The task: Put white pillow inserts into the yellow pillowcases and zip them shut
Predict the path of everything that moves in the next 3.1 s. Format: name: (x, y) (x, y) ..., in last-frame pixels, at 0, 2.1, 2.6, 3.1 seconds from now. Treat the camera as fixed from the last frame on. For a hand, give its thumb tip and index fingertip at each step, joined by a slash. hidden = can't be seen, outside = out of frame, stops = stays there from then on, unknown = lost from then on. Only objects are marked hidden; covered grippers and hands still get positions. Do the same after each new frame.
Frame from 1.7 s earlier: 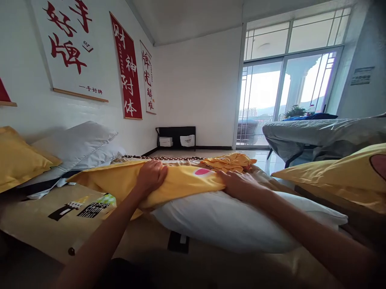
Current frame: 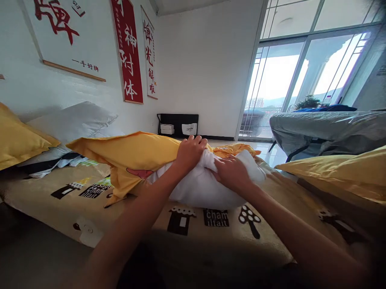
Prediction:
yellow pillowcase with rabbit print: (142, 154) hidden (196, 168) (196, 168)
white pillow insert: (208, 183) (260, 158) (234, 197) (219, 219)
right hand: (213, 168)/(216, 168) (235, 172)/(231, 179) unknown

